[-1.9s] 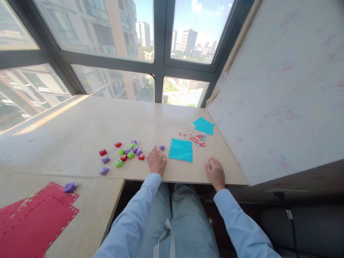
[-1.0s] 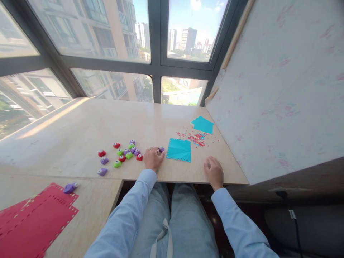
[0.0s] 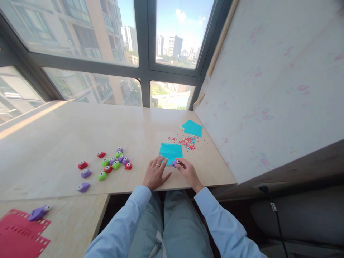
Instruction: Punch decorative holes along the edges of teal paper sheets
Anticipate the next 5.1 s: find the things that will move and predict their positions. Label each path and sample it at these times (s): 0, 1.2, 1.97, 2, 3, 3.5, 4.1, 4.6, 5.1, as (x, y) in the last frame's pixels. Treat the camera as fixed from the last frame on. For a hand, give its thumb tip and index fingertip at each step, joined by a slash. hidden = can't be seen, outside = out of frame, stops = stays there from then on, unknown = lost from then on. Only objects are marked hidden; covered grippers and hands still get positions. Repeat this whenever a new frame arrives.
small purple craft punch: (175, 163) (188, 154) (184, 156) stops
left hand: (170, 171)/(169, 160) (178, 167)/(177, 157) (178, 166)/(176, 159) (178, 166)/(176, 159) (180, 168)/(178, 158) (180, 168)/(178, 158) (180, 167)/(178, 158) (179, 167)/(178, 157) (177, 164)/(174, 152)
right hand: (176, 164)/(174, 160) (189, 155)/(186, 151) (186, 157)/(183, 154) (185, 157)/(183, 154) (183, 158)/(180, 154) (183, 158)/(181, 153) (183, 157)/(181, 154) (185, 152)/(184, 149) (179, 155)/(185, 155)

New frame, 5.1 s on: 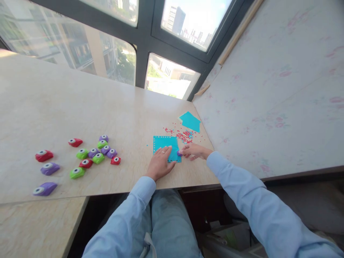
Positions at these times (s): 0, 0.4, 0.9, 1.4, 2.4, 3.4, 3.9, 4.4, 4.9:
small purple craft punch: (180, 153) (180, 153) (181, 153) (180, 153) (180, 152) (187, 149) (211, 151) stops
teal paper sheet with punched edges: (167, 149) (167, 149) (168, 149) (168, 148) (165, 149) (158, 148) (158, 148) (160, 152) (160, 152)
left hand: (175, 161)/(172, 147) (177, 160)/(172, 148) (177, 160)/(173, 149) (176, 161)/(174, 150) (165, 159)/(169, 156) (161, 159)/(165, 156) (161, 157)/(165, 155) (147, 162)/(154, 160) (122, 164)/(116, 160)
right hand: (178, 152)/(184, 152) (176, 156)/(182, 154) (177, 156)/(183, 152) (177, 155)/(182, 152) (179, 155)/(181, 148) (185, 151)/(186, 148) (210, 153)/(210, 153) stops

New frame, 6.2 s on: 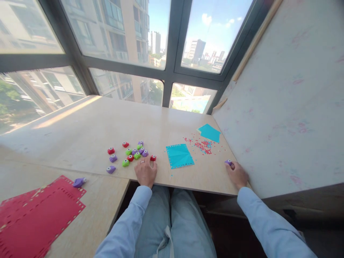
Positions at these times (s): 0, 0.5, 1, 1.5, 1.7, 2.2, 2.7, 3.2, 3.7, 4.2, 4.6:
small red craft punch: (153, 158) (154, 158) (153, 158) (156, 158) (159, 160) (164, 160) (165, 162) (166, 163) (163, 161) (161, 164) (160, 169)
left hand: (153, 162)/(151, 156) (153, 162)/(152, 157) (155, 161)/(150, 155) (161, 158)/(155, 157) (164, 159)/(160, 158) (166, 162)/(165, 159) (166, 164)/(166, 159) (167, 165)/(168, 161) (166, 162)/(165, 159) (161, 158)/(158, 163) (159, 158)/(160, 166)
right hand: (227, 164)/(229, 164) (221, 167)/(224, 167) (226, 166)/(228, 165) (228, 166)/(230, 166) (228, 166)/(229, 166) (228, 168)/(232, 164) (227, 170)/(229, 163) (191, 167)/(192, 157) (186, 166)/(184, 161) (189, 163)/(189, 159) (188, 162)/(194, 154)

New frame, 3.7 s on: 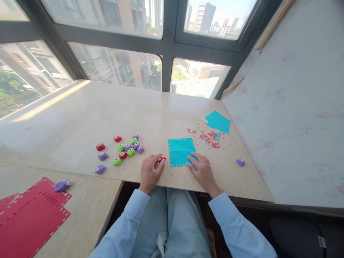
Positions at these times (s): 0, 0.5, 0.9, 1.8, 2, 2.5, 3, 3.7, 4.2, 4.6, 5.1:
teal paper sheet with punched edges: (182, 152) (185, 151) (187, 151) (184, 159) (187, 156) (196, 151) (198, 150) (179, 150) (193, 144) (176, 156) (196, 146)
small red craft punch: (161, 159) (159, 163) (156, 169) (157, 161) (160, 164) (176, 187) (175, 172) (146, 163) (147, 165) stops
left hand: (164, 160)/(163, 156) (157, 157)/(155, 162) (155, 157)/(157, 166) (160, 163)/(161, 155) (163, 166)/(165, 160) (177, 189)/(182, 183) (176, 176)/(179, 167) (152, 164)/(149, 159) stops
right hand: (188, 163)/(186, 158) (192, 160)/(192, 155) (191, 159)/(199, 149) (196, 159)/(204, 147) (200, 158)/(207, 148) (206, 158)/(207, 153) (206, 161)/(210, 157) (191, 160)/(190, 161) (202, 158)/(203, 161) (192, 167)/(187, 162) (204, 158)/(206, 162)

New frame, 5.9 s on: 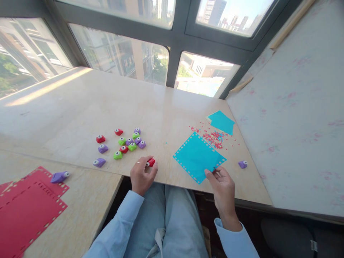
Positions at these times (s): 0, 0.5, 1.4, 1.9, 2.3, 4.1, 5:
teal paper sheet with punched edges: (198, 158) (176, 181) (175, 177) (202, 160) (198, 170) (245, 206) (221, 154)
small red craft punch: (150, 163) (150, 163) (149, 163) (149, 163) (167, 172) hidden (173, 149)
left hand: (155, 163)/(153, 158) (155, 162)/(153, 158) (153, 162)/(152, 158) (153, 163)/(151, 158) (167, 171)/(171, 164) (212, 148)/(215, 141) (174, 148)/(173, 145)
right hand: (206, 170)/(208, 168) (187, 197)/(184, 191) (180, 190)/(177, 184) (202, 177)/(199, 170) (198, 182)/(196, 174) (246, 222)/(243, 218) (234, 159)/(229, 156)

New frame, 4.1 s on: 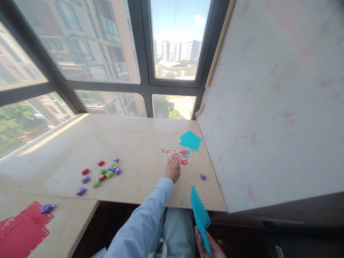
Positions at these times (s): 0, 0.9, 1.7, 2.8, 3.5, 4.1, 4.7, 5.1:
teal paper sheet with punched edges: (200, 216) (178, 171) (166, 164) (166, 161) (166, 165) (162, 164) stops
left hand: (177, 166)/(180, 160) (145, 171)/(146, 168) (149, 176)/(152, 171) (149, 182)/(146, 168) (148, 176)/(150, 173) (145, 174)/(147, 171) stops
right hand: (199, 231)/(198, 228) (185, 174)/(186, 171) (171, 165)/(174, 163) (171, 161)/(173, 157) (171, 165)/(175, 161) (168, 164)/(172, 159) stops

